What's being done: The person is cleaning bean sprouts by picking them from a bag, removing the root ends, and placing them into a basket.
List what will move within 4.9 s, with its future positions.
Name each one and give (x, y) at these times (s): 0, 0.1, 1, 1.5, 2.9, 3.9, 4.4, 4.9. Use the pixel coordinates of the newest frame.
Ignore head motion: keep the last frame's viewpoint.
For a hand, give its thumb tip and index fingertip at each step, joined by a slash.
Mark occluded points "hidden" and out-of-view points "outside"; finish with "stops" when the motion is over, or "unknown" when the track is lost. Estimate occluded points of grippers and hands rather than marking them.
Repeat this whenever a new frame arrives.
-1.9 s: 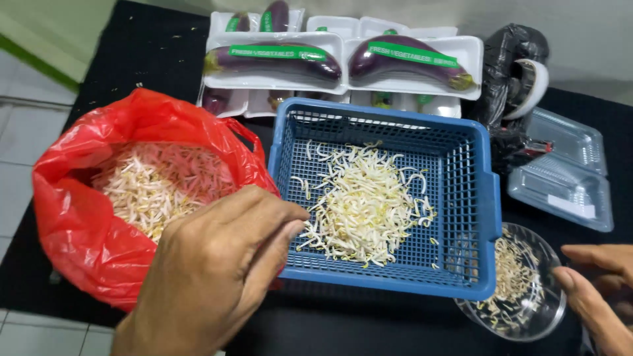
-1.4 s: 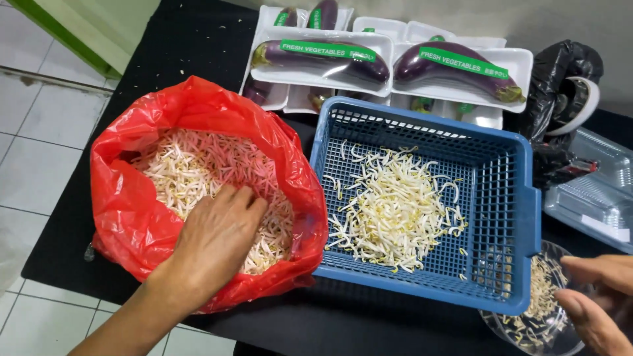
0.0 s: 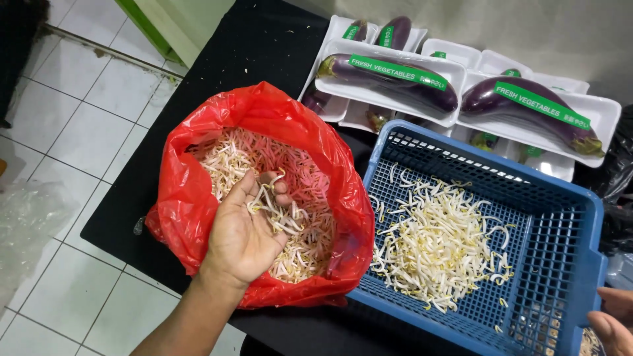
handful of bean sprouts: (272, 206) (269, 205) (272, 211) (487, 265) (505, 252) (507, 265) (502, 258) (502, 252)
single bean sprout: hidden hidden hidden (512, 300) (559, 247) hidden hidden hidden
single bean sprout: hidden hidden hidden hidden hidden (538, 269) (532, 261) (559, 247)
left hand: (252, 173)/(269, 176) (254, 172)/(262, 177) (259, 171)/(281, 143) (503, 208)/(553, 197) (570, 255)/(566, 254) (500, 201)/(575, 224) (514, 210)/(562, 224) (563, 258)/(559, 256)

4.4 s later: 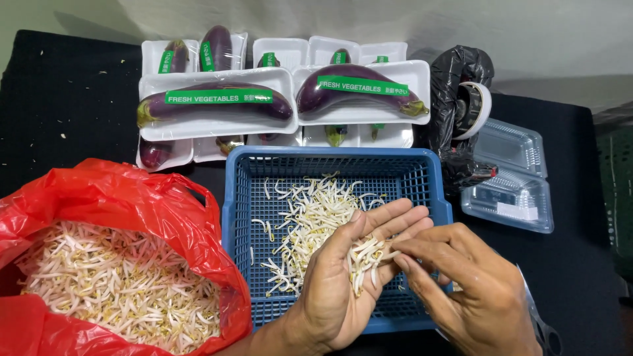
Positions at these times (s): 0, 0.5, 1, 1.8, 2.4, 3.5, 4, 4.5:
handful of bean sprouts: (367, 260) (363, 256) (370, 258) (370, 272) (369, 268) (379, 270) (373, 269) (367, 267)
single bean sprout: (388, 256) (401, 239) (402, 240) hidden hidden hidden hidden hidden
left hand: (361, 213)/(409, 204) (408, 246)/(408, 242) (414, 249)/(412, 251) (346, 207)/(425, 215) (346, 208)/(415, 208) (432, 266)/(424, 263) (393, 226)/(394, 228) (341, 204)/(422, 213)
right hand: (401, 259)/(399, 247) (414, 249)/(422, 239) (434, 246)/(428, 257) (434, 305)/(444, 284) (379, 306)/(384, 279) (431, 255)/(435, 275) (492, 275)/(489, 296) (518, 291)/(518, 294)

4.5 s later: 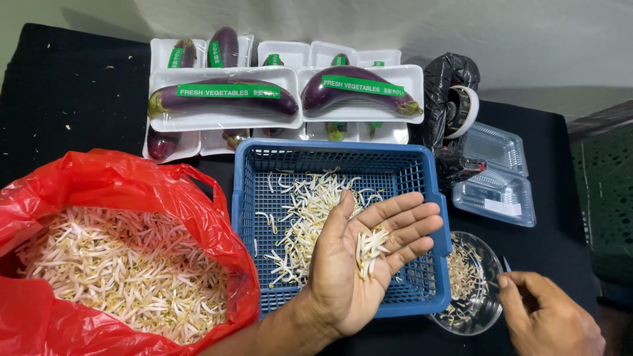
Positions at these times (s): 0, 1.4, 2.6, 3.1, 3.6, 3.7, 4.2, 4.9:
handful of bean sprouts: (371, 250) (386, 271) (361, 243) (381, 259) (383, 271) (380, 247) (383, 254) (389, 264)
single bean sprout: hidden hidden hidden hidden (422, 229) (416, 227) (403, 214) hidden
left hand: (347, 190)/(421, 199) (403, 229)/(419, 235) (346, 190)/(394, 205) (349, 194)/(431, 201) (412, 236)/(420, 220) (418, 235)/(421, 232) (410, 228)/(410, 230) (359, 193)/(443, 213)
right hand: (506, 279)/(506, 282) (431, 240)/(431, 243) (504, 264)/(500, 288) (406, 279)/(415, 257) (430, 238)/(429, 242) (427, 240)/(429, 247) (420, 244)/(418, 241) (469, 277)/(463, 260)

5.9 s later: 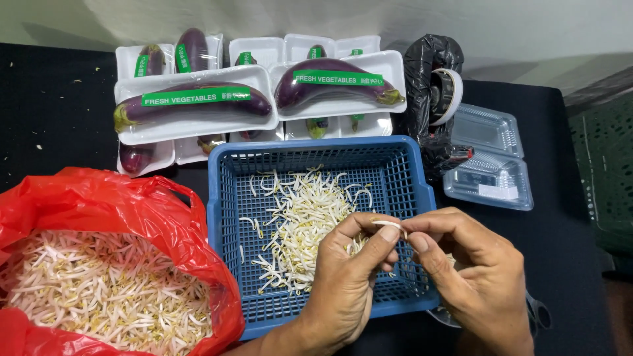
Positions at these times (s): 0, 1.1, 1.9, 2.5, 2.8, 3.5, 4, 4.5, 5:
handful of bean sprouts: (356, 245) (350, 248) (369, 267) (363, 254) (368, 262) (365, 245) (360, 248) (357, 255) (365, 264)
single bean sprout: hidden hidden (386, 283) (376, 274) (402, 250) (403, 229) (395, 225) hidden hidden
left hand: (395, 230)/(397, 225) (343, 192)/(375, 205) (336, 195)/(413, 200) (328, 193)/(399, 190) (378, 221)/(409, 220) (404, 232)/(402, 232) (397, 229)/(400, 233) (337, 199)/(395, 204) (327, 206)/(402, 191)
right hand: (415, 238)/(406, 226) (475, 259)/(471, 277) (391, 267)/(387, 250) (378, 282)/(375, 268) (415, 244)/(409, 240) (430, 233)/(423, 217) (406, 235)/(412, 237) (498, 260)/(501, 281) (369, 291)/(391, 281)

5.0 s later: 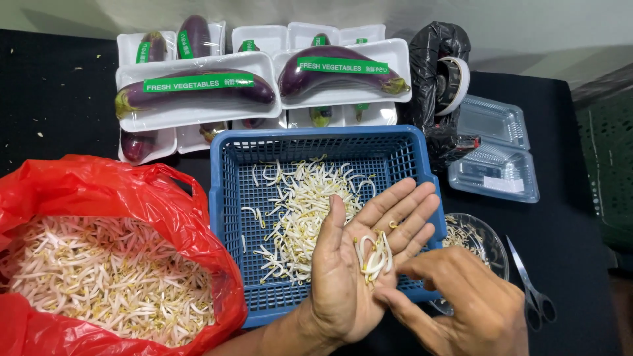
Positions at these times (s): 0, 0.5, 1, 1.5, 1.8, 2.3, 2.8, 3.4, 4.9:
handful of bean sprouts: (374, 256) (374, 262) (376, 245) (364, 239) (360, 241) (379, 255) (383, 249) (387, 255) (378, 248)
single bean sprout: hidden (428, 236) (408, 221) (394, 203) hidden hidden hidden hidden hidden
single bean sprout: hidden hidden hidden hidden hidden hidden (412, 242) (438, 236) hidden
left hand: (335, 196)/(412, 182) (394, 227)/(416, 197) (424, 233)/(426, 235) (404, 218)/(413, 226) (334, 181)/(404, 181) (351, 188)/(435, 198) (385, 203)/(429, 204) (405, 226)/(422, 224) (365, 197)/(428, 226)
right hand: (377, 284)/(400, 273) (437, 236)/(440, 244) (424, 243)/(428, 241) (413, 245)/(417, 241) (498, 267)/(506, 298) (416, 250)/(416, 220) (439, 238)/(435, 234) (468, 227)/(459, 225) (499, 271)/(491, 261)

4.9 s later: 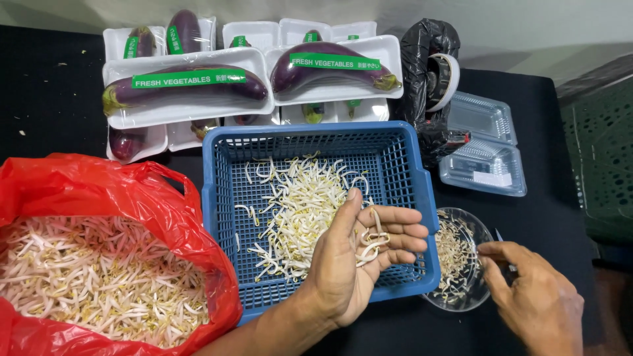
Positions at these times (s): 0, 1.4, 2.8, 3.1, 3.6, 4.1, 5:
handful of bean sprouts: (370, 241) (359, 231) (382, 261) (380, 256) (381, 258) (378, 253) (372, 243)
left hand: (356, 192)/(418, 219) (397, 210)/(399, 208) (363, 197)/(425, 200) (357, 192)/(416, 199) (365, 198)/(414, 208) (403, 222)/(406, 214) (332, 180)/(408, 184)
right hand: (488, 262)/(480, 254) (403, 212)/(406, 208) (396, 251)/(389, 236) (394, 243)/(398, 232) (391, 245)/(397, 236) (423, 209)/(416, 205) (400, 228)/(398, 210)

